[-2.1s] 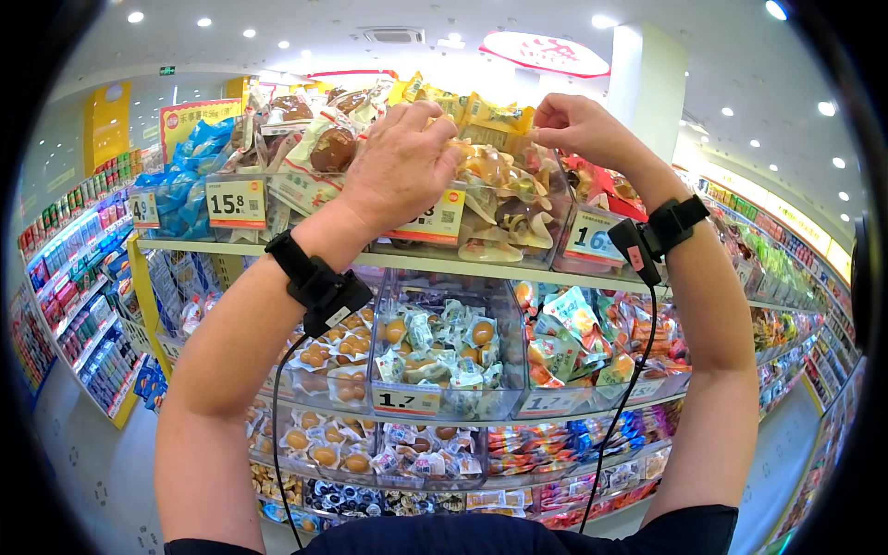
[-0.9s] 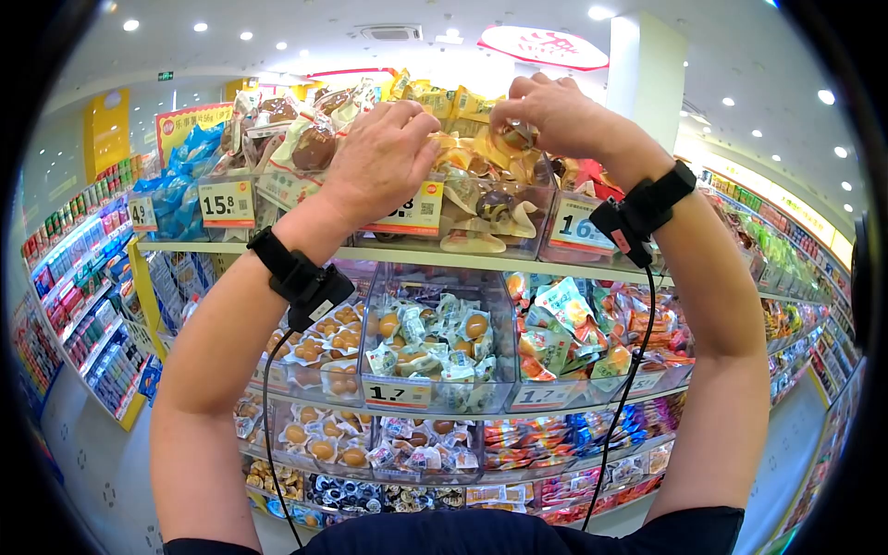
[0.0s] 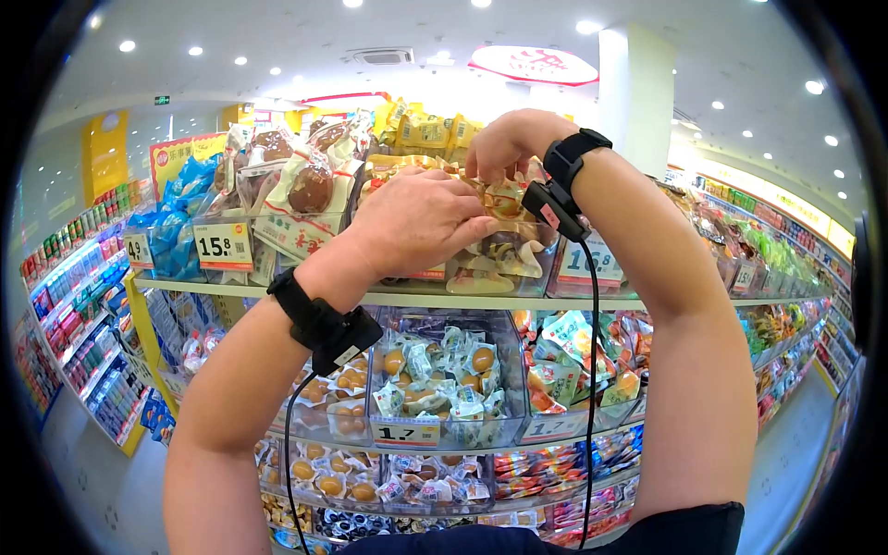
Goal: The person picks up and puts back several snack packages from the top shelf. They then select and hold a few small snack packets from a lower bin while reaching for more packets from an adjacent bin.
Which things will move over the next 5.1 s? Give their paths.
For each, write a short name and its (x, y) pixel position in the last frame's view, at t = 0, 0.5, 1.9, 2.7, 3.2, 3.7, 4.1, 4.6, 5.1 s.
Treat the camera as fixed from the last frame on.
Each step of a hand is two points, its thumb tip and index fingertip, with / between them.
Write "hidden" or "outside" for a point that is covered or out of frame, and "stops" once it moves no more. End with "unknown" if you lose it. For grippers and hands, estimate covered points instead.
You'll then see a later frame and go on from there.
yellow snack package: (469, 137) (469, 144) (487, 148) (487, 148) hidden hidden hidden hidden hidden
left hand: (490, 225)/(468, 219) (489, 227)/(468, 221) (467, 206)/(465, 205) (481, 216)/(486, 200) (473, 207)/(487, 178) (463, 419)/(467, 396) (458, 408)/(456, 390) (461, 408)/(453, 396) (461, 416)/(454, 402)
right hand: (492, 176)/(487, 178) (488, 126)/(496, 129) (535, 195)/(528, 187) (605, 213)/(598, 212) (627, 364)/(627, 356) (600, 414)/(602, 400) (566, 378)/(581, 346) (552, 372)/(567, 351) (551, 375)/(567, 354)

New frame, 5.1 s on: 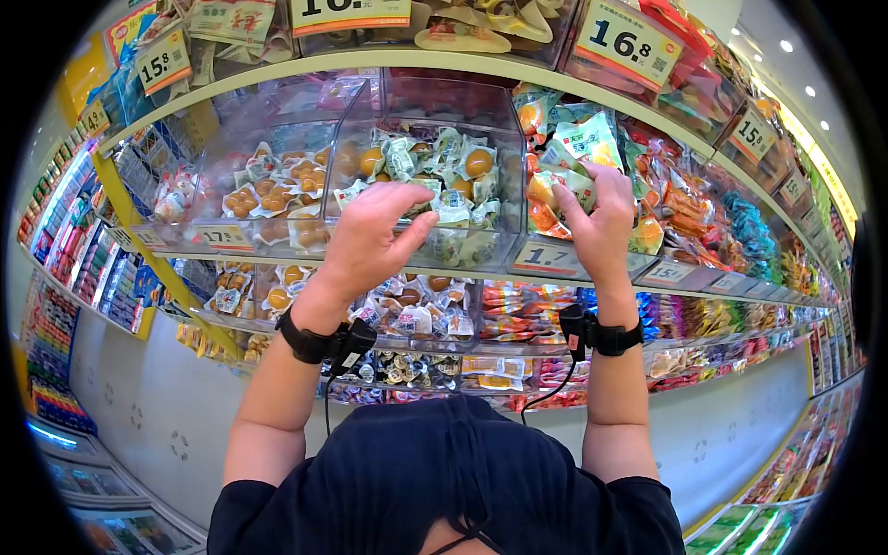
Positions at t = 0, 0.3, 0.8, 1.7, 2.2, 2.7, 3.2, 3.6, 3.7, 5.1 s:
light green egg snack packet: (558, 189) (551, 190) (549, 191) (610, 174) (624, 194) (617, 194) (583, 160) (525, 150) (520, 154) (522, 320)
left hand: (432, 219)/(426, 200) (431, 223)/(426, 204) (429, 227)/(425, 209) (546, 195)/(534, 151) (611, 200)/(574, 121) (594, 197)/(587, 151) (560, 160)/(551, 122) (500, 149)/(500, 124) (494, 152)/(497, 125) (509, 328)/(482, 253)
right hand: (560, 188)/(584, 168) (559, 186)/(584, 169) (558, 187)/(583, 172) (615, 150)/(618, 154) (620, 166)/(620, 166) (626, 176)/(618, 163) (615, 178)/(610, 164) (584, 187)/(592, 149) (587, 179)/(591, 144) (535, 334)/(557, 240)

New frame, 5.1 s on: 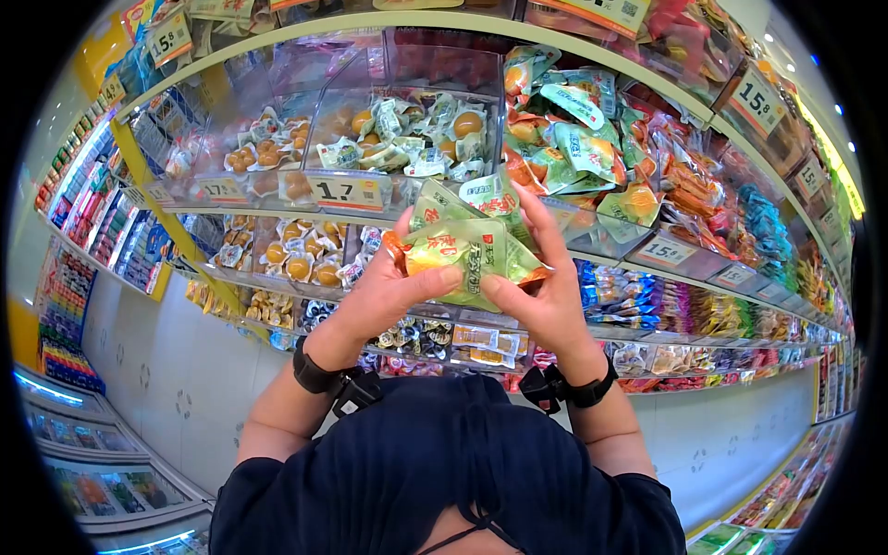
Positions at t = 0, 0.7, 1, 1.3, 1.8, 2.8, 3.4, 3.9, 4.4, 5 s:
light green egg snack packet: (455, 259) (419, 280) (412, 274) (400, 264) (338, 254) (325, 257) (327, 260) (314, 267) (307, 254) (330, 256)
green and orange snack packet: (519, 261) (484, 277) (477, 269) (464, 256) (398, 216) (395, 207) (391, 213) (376, 218) (368, 207) (394, 207)
green and orange snack packet: hidden hidden hidden hidden (403, 263) (389, 260) (390, 266) (370, 270) (359, 258) (384, 259)
green snack packet with barcode: (488, 198) (426, 211) (397, 218) (383, 207) hidden hidden hidden hidden hidden hidden
white and teal egg snack packet: (573, 104) (573, 104) (573, 104) (573, 104) (573, 104) (560, 115) (529, 128) stops
teal and orange egg snack packet: (522, 74) (522, 74) (522, 74) (522, 74) (522, 74) (522, 74) (522, 74) (522, 74) (556, 77) (565, 120)
left hand: (453, 273)/(442, 201) (390, 279)/(419, 218) (387, 264)/(412, 218) (373, 246)/(401, 214) (302, 235)/(338, 209) (297, 235)/(328, 211) (297, 240)/(329, 216) (280, 248)/(311, 222) (276, 243)/(310, 214) (297, 240)/(329, 212)
right hand: (482, 283)/(514, 186) (452, 299)/(465, 229) (443, 298)/(451, 224) (433, 287)/(443, 200) (576, 126)/(577, 87) (576, 112)/(575, 96) (529, 108)/(522, 86) (539, 63)/(546, 57) (573, 63)/(566, 73) (580, 116)/(578, 110)

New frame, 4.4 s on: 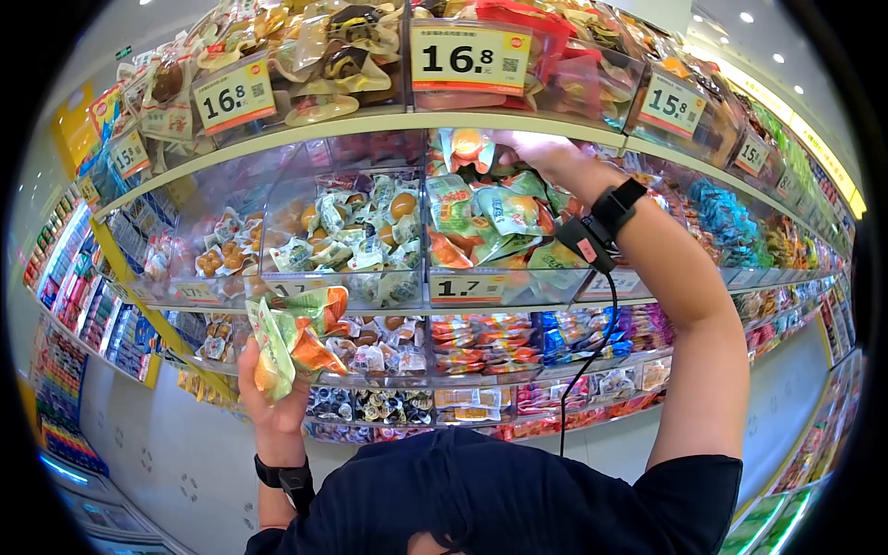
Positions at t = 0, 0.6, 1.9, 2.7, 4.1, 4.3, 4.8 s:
light green egg snack packet: (272, 352) (290, 353) (274, 363) (281, 356) (281, 360) (286, 359) (293, 354)
green and orange snack packet: (316, 305) (337, 303) (318, 314) (327, 310) (329, 314) (334, 312) (343, 309)
green and orange snack packet: (316, 351) (336, 350) (317, 359) (326, 356) (326, 359) (332, 358) (340, 354)
teal and orange egg snack packet: (468, 146) (485, 186) stops
left hand: (244, 345)/(270, 317) (260, 342)/(284, 314) (245, 352)/(268, 326) (253, 344)/(276, 320) (251, 350)/(274, 326) (258, 346)/(284, 322) (266, 340)/(291, 318)
right hand: (483, 127)/(481, 136) (498, 178)/(497, 170) (502, 68)/(466, 70) (537, 158)/(526, 145) (520, 171)/(499, 137) (533, 168)/(515, 136) (585, 184)/(589, 163)

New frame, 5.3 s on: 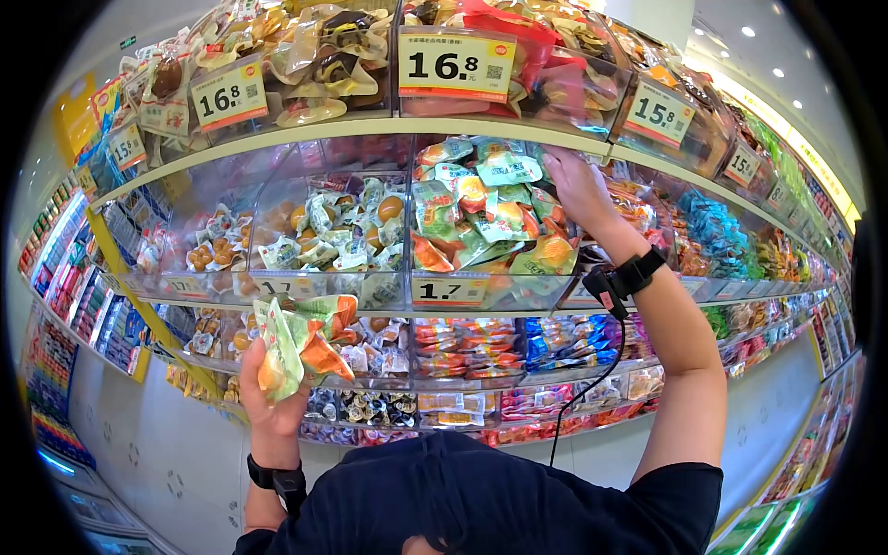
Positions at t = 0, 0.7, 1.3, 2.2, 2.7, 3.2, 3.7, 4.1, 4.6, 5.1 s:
light green egg snack packet: (280, 357) (312, 343) (313, 345) (268, 353) (312, 322) (319, 318) (302, 334) (291, 338) (304, 336) (305, 336)
green and orange snack packet: (327, 311) (377, 306) (431, 242) (428, 152) stops
green and orange snack packet: (325, 357) (360, 356) (352, 358) (292, 356) (339, 331) (372, 307) (478, 195) (471, 217) stops
left hand: (251, 344)/(275, 321) (287, 328)/(319, 307) (289, 325)/(325, 311) (247, 339)/(271, 322) (283, 308)/(312, 291) (293, 305)/(317, 289) (276, 320)/(293, 306) (264, 326)/(282, 311) (277, 320)/(296, 308) (278, 322)/(299, 306)
right hand: (549, 158)/(541, 145) (461, 302)/(452, 256) (447, 261)/(445, 240) (442, 158)/(427, 156) (346, 350)/(349, 289) (407, 328)/(401, 270) (527, 219)/(500, 189) (506, 262)/(479, 234) (472, 263)/(462, 237) (486, 268)/(472, 237)

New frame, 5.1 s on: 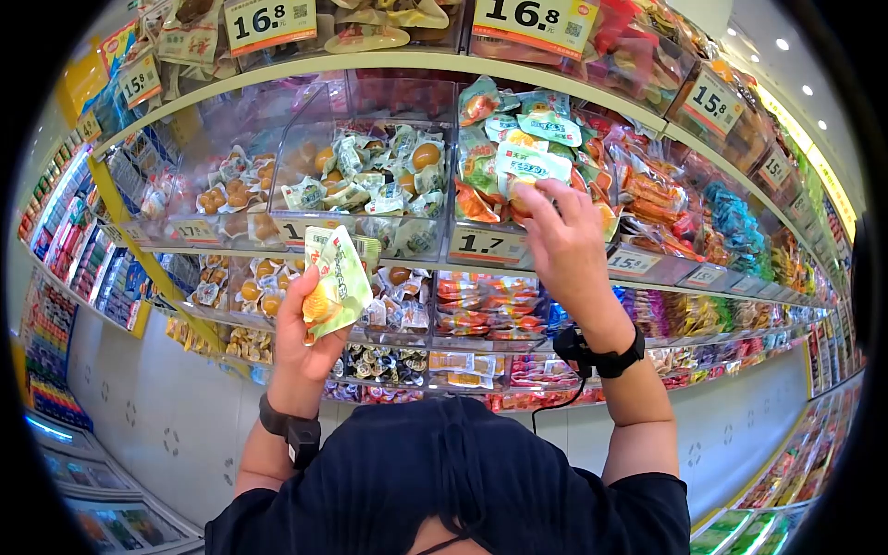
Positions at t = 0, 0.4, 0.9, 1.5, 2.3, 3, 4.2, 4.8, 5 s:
light green egg snack packet: (334, 284) (385, 274) (469, 225) (493, 106) (493, 107) (501, 114) (530, 114) stops
green snack packet with barcode: (368, 253) (382, 247) (402, 239) (377, 256) (376, 258) (386, 259) (630, 147) hidden hidden
left hand: (305, 267)/(330, 250) (355, 257)/(377, 237) (375, 229)/(409, 223) (358, 267)/(367, 243) (355, 270)/(369, 248) (366, 273)/(373, 249) (561, 194)/(557, 140) (554, 180)/(537, 135) (550, 179)/(536, 135)
right hand: (536, 224)/(528, 190) (476, 283)/(485, 226) (503, 230)/(505, 203) (526, 121)/(522, 100) (542, 130)/(502, 100) (532, 130)/(519, 106) (654, 168)/(644, 143) (601, 97)/(593, 83) (549, 112)/(548, 103)

